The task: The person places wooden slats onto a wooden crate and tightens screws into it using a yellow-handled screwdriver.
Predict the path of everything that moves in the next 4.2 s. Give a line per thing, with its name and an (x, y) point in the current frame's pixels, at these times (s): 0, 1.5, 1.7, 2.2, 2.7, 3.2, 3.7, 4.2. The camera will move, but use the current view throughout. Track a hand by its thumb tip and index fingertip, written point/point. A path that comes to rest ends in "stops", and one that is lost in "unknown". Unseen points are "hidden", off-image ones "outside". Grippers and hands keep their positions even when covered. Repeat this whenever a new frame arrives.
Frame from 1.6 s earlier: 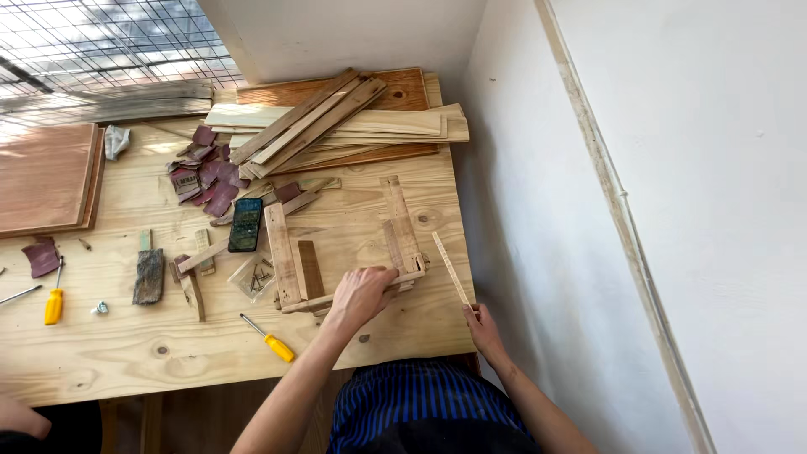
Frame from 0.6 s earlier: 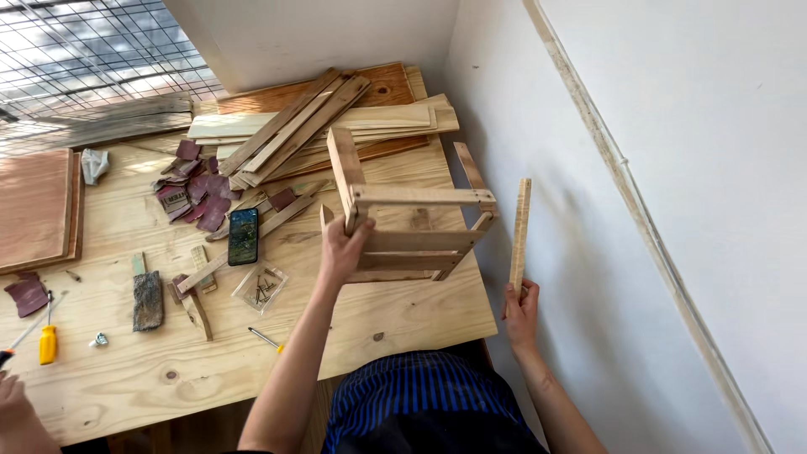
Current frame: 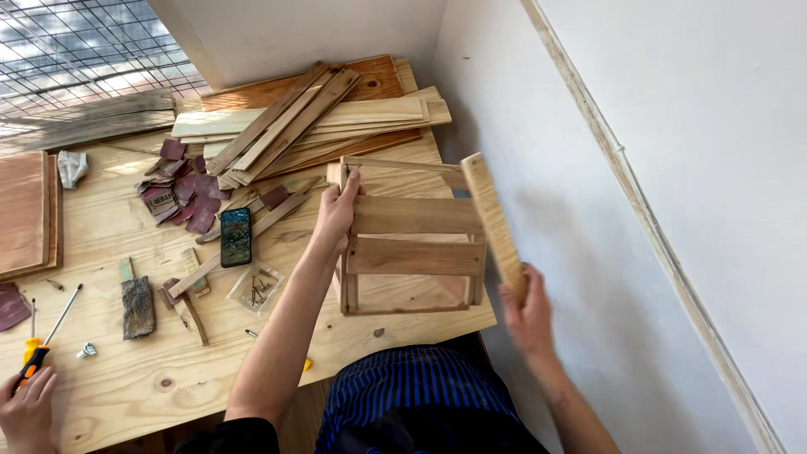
pale wooden slat: (496, 230) (510, 336) (507, 340) (432, 275) (411, 244) (411, 240) stops
left hand: (357, 171)/(365, 195) (406, 276)/(385, 226) (425, 273)/(410, 205) (380, 197)/(384, 199) (379, 205)/(382, 188) (388, 193)/(388, 179) stops
right hand: (497, 285)/(520, 267) (522, 370)/(502, 372) (523, 372)/(494, 378) (454, 300)/(443, 309) (431, 272)/(422, 280) (432, 267)/(421, 272) (442, 279)/(431, 278) (438, 265)/(425, 281)

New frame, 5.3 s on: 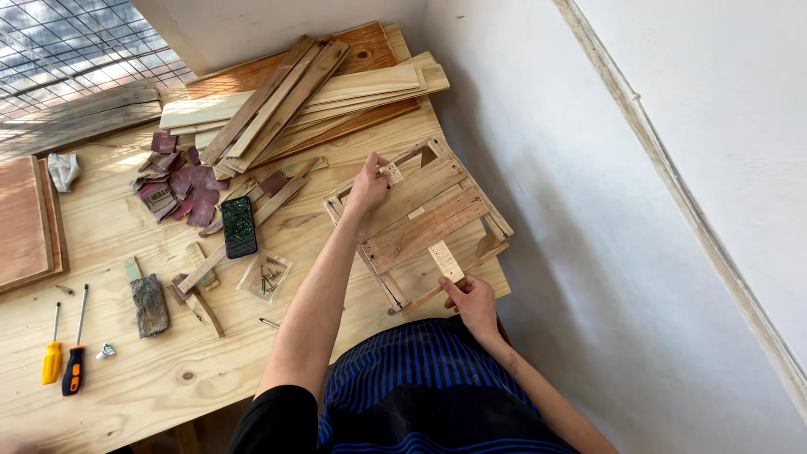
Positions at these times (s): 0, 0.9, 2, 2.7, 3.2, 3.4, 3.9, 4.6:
left hand: (388, 175)/(389, 165) (385, 174)/(386, 165) (394, 178)/(381, 165) (369, 181)/(366, 197) (368, 226)/(362, 208) stops
right hand: (438, 279)/(447, 297) (440, 280)/(457, 270) (458, 270)/(488, 272) (494, 218)/(479, 219) (477, 233)/(494, 200) (479, 231)/(489, 210) (483, 231)/(494, 210) (493, 227)/(491, 212)

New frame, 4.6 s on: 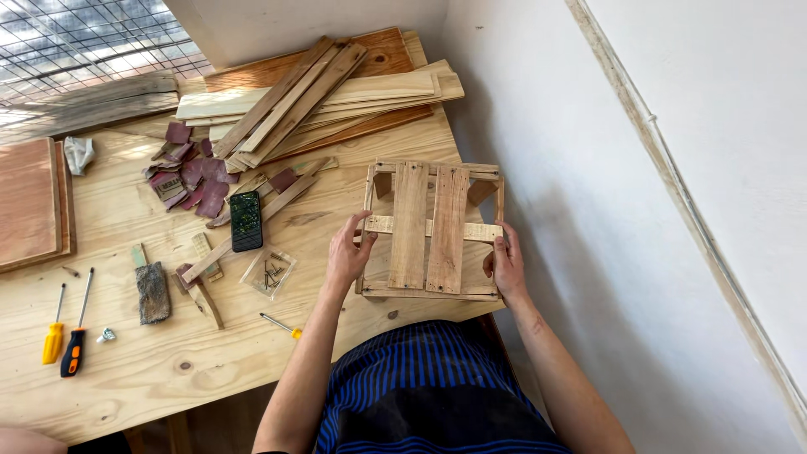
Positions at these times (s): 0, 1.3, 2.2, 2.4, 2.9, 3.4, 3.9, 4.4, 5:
left hand: (374, 234)/(370, 213) (368, 224)/(365, 207) (412, 225)/(363, 197) (409, 224)/(362, 197) (321, 257)/(325, 250) (258, 283)/(259, 281) (254, 282)/(263, 280) (299, 241)/(297, 238) (367, 211)/(366, 209)
right hand: (501, 238)/(499, 222) (486, 241)/(490, 231) (452, 232)/(512, 198) (453, 229)/(509, 198) (500, 228)/(504, 223) (502, 310)/(500, 313) (503, 335)/(500, 340) (498, 328)/(494, 336) (496, 328)/(491, 332)

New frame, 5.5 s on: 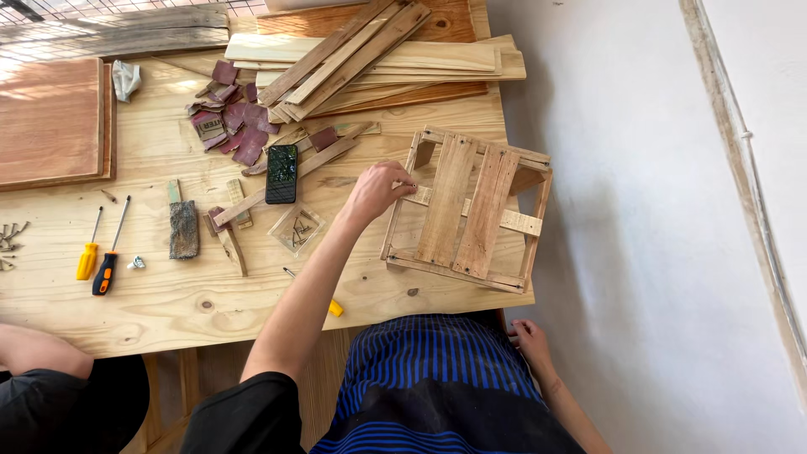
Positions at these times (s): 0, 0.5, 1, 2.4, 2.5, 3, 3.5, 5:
yellow-handled screwdriver: (318, 295) (318, 295) (318, 295) (359, 291) (411, 272) (444, 180) (443, 176) (458, 182)
right hand: (515, 322)/(511, 324) (514, 317)/(509, 321) (428, 311)/(433, 315) (362, 297)/(365, 293) (412, 279)/(414, 275) (449, 183)/(455, 179) (454, 180)/(460, 176) (466, 186)/(478, 186)

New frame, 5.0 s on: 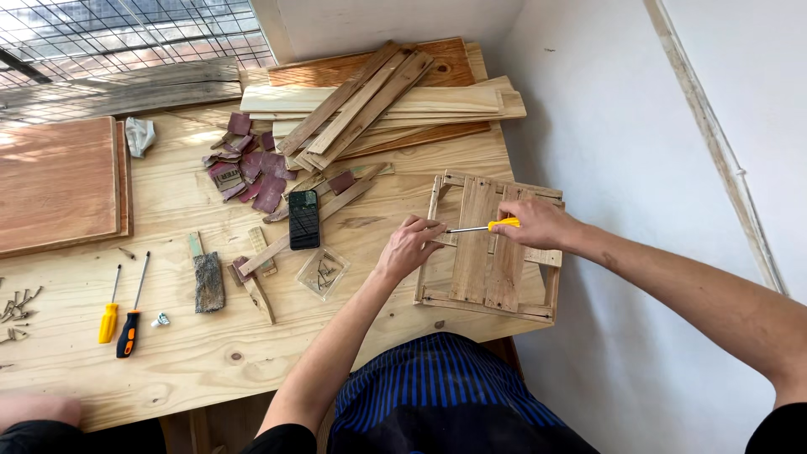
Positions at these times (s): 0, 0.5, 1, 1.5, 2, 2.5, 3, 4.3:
right hand: (497, 232)/(507, 229) (494, 240)/(494, 228) (501, 237)/(497, 225) (494, 238)/(488, 224) (496, 236)/(498, 231) (499, 237)/(494, 227) stops

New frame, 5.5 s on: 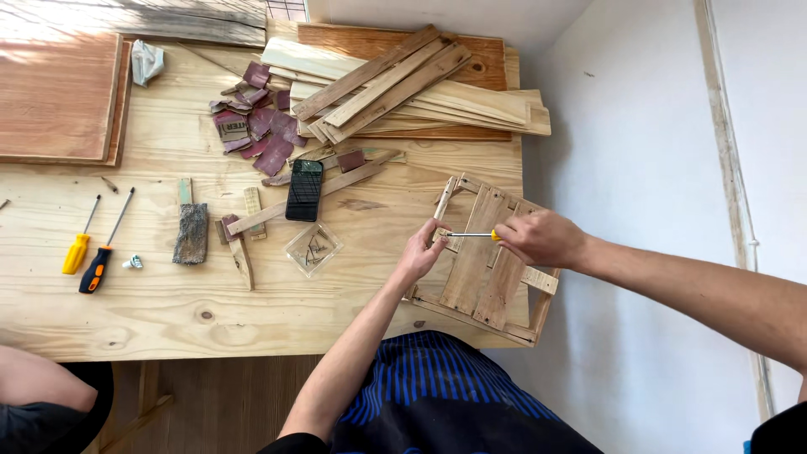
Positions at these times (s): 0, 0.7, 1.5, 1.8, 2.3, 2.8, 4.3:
slatted wooden crate: (487, 257) (488, 256) (500, 266) (503, 273) stops
pale wooden slat: (493, 260) (493, 259) (503, 266) (504, 275) stops
yellow-handled screwdriver: (490, 235) (490, 234) (502, 243) (507, 252) (513, 253) (509, 252) (504, 246)
small metal screw: (444, 236) (444, 233) (463, 233) (470, 235) (473, 236) (467, 237) (466, 235)
left hand: (445, 241)/(450, 230) (444, 241)/(448, 230) (473, 243)/(451, 235) (477, 246)/(457, 235) (480, 248)/(461, 237) (476, 247)/(457, 238) (468, 248)/(456, 232)
right hand: (501, 242)/(509, 239) (496, 237)/(498, 241) (513, 256)/(511, 245) (521, 268)/(516, 255) (517, 253)/(521, 256) (513, 262)/(518, 262) (514, 258)/(518, 251)

